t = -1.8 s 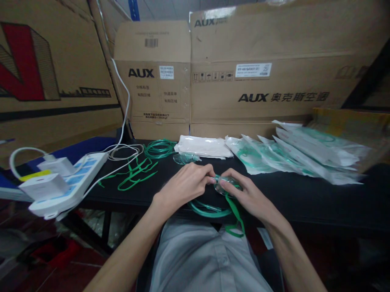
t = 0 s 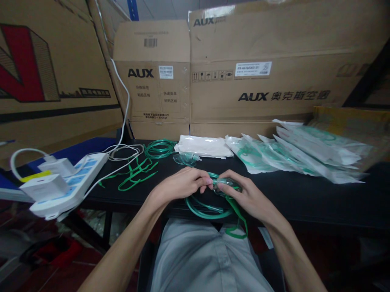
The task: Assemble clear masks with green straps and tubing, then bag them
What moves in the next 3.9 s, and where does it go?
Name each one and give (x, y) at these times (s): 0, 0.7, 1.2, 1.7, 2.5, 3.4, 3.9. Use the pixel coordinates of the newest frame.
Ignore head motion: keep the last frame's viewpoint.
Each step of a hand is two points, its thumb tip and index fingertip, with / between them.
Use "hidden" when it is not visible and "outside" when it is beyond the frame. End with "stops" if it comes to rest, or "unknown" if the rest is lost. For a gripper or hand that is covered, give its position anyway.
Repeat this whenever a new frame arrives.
clear mask with green strap and coiled tubing: (216, 199) (218, 199) (219, 199) (217, 198) (217, 199) (233, 168) (254, 160)
left hand: (211, 180)/(211, 190) (216, 180)/(217, 179) (210, 180)/(211, 183) (206, 181)/(208, 187) (195, 185)/(194, 180) (213, 157)/(210, 149) (233, 169)/(225, 164)
right hand: (218, 184)/(218, 187) (220, 179)/(218, 185) (220, 180)/(220, 186) (213, 191)/(214, 186) (217, 182)/(219, 173) (254, 158)/(245, 159) (267, 159)/(254, 159)

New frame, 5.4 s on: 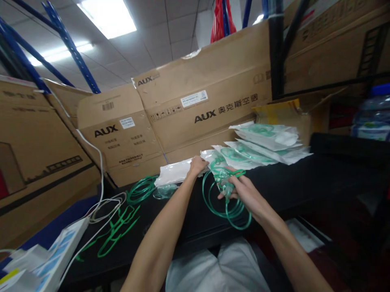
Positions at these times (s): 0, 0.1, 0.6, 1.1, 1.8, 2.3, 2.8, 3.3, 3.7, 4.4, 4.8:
clear mask with green strap and coiled tubing: (225, 193) (225, 195) (225, 197) (225, 197) (224, 198) (225, 201) (223, 194) (220, 201) (220, 202) (218, 203) (217, 205)
white and clear packaging bag: (180, 171) (179, 172) (176, 172) (176, 172) (179, 165) (196, 175) (193, 173) (194, 168) (191, 167) (186, 169) (188, 171)
left hand: (209, 162)/(205, 160) (210, 162)/(207, 159) (201, 165)/(198, 162) (199, 165)/(196, 163) (187, 159)/(186, 154) (197, 174)/(201, 171) (200, 176)/(204, 173) (210, 182)/(214, 177) (212, 184)/(217, 178) stops
right hand: (227, 178)/(222, 167) (227, 179)/(222, 167) (225, 180)/(221, 173) (224, 181)/(221, 174) (219, 184)/(218, 177) (225, 183)/(218, 172) (224, 180)/(221, 173) (210, 184)/(212, 182) (209, 182)/(209, 178) (208, 186)/(209, 185) (207, 189)/(208, 185)

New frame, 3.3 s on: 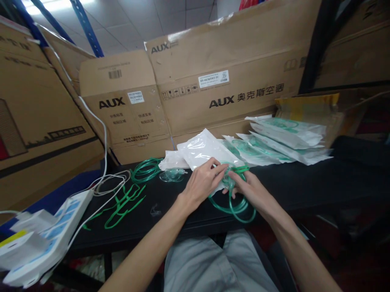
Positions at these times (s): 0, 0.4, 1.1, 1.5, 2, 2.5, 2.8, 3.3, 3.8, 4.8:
clear mask with green strap and coiled tubing: (232, 191) (232, 191) (233, 193) (230, 195) (231, 196) (228, 192) (227, 193) (228, 189) (218, 184) (218, 187)
white and clear packaging bag: (207, 154) (205, 153) (199, 154) (200, 157) (201, 156) (206, 154) (201, 158) (214, 157) (212, 158) (203, 165)
left hand: (224, 171)/(228, 166) (226, 173)/(232, 168) (226, 172)/(231, 168) (225, 173)/(232, 170) (225, 174)/(232, 170) (230, 178)/(235, 173) (227, 176)/(233, 170) (228, 182)/(234, 176) (219, 178)/(228, 167) (224, 172)/(226, 169)
right hand: (224, 173)/(224, 171) (223, 171)/(222, 167) (224, 175)/(221, 174) (222, 178)/(220, 173) (222, 183)/(220, 174) (222, 177)/(222, 172) (221, 185)/(219, 171) (234, 178)/(228, 176) (228, 176)/(229, 172) (218, 189)/(218, 179)

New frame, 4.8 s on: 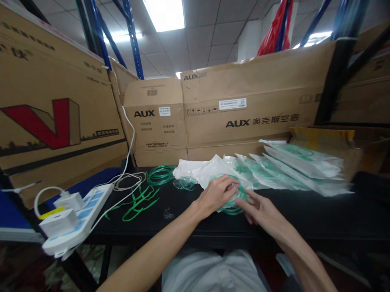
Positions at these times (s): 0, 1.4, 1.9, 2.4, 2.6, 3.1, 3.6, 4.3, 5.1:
clear mask with green strap and coiled tubing: (233, 200) hidden (289, 146) stops
white and clear packaging bag: (221, 177) hidden (290, 148) stops
clear green-tinted mask: (185, 183) (185, 183) (185, 183) (185, 183) (185, 183) (192, 185) (199, 183) (214, 208) (212, 212)
left hand: (238, 187)/(240, 186) (267, 233)/(274, 234) (265, 231)/(272, 234) (266, 231)/(271, 233) (275, 247)/(272, 243) (190, 182)/(194, 182) (180, 192)/(184, 182) (169, 210)/(168, 211) (196, 218)/(199, 202)

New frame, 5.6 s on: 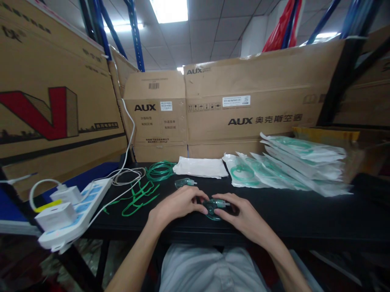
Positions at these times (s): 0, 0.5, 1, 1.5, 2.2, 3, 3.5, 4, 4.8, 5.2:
clear green-tinted mask: (215, 208) (218, 207) (220, 207) (220, 210) (220, 208) (220, 206) (221, 204) stops
left hand: (208, 211)/(209, 201) (213, 213)/(213, 201) (217, 215)/(214, 202) (216, 216)/(214, 202) (215, 216)/(213, 202) (216, 214)/(216, 200) (216, 213)/(216, 200) (217, 212)/(219, 199) (220, 211)/(222, 201) (221, 210)/(224, 203)
right hand: (216, 209)/(211, 198) (218, 206)/(213, 196) (217, 207)/(213, 197) (217, 209)/(213, 199) (218, 207)/(213, 198) (220, 204)/(214, 198) (221, 202)/(215, 196) (221, 201)/(215, 196) stops

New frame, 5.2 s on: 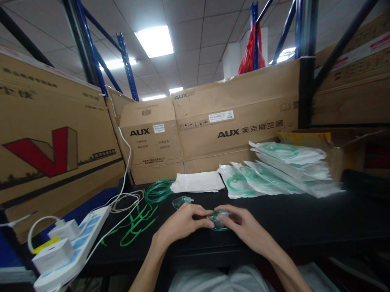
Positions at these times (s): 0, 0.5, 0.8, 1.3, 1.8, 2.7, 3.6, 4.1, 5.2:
clear green-tinted mask: (219, 220) (220, 222) (219, 220) (221, 223) (221, 218) (223, 209) (221, 222) (221, 226) (223, 227)
small metal nose clip: hidden hidden (210, 220) (213, 219) (212, 219) (212, 205) (208, 216) (208, 221) (209, 217)
left hand: (217, 227)/(220, 219) (216, 225)/(218, 217) (213, 212)/(218, 217) (217, 223)/(218, 216) (214, 213)/(218, 213) (214, 198)/(211, 208) (210, 215)/(217, 228) (213, 222)/(215, 231) (211, 216)/(213, 231)
right hand: (218, 216)/(211, 212) (217, 220)/(209, 212) (219, 217)/(211, 208) (218, 217)/(211, 212) (219, 214)/(214, 212) (221, 209)/(218, 201) (212, 230)/(210, 213) (215, 233)/(209, 215) (217, 231)/(210, 214)

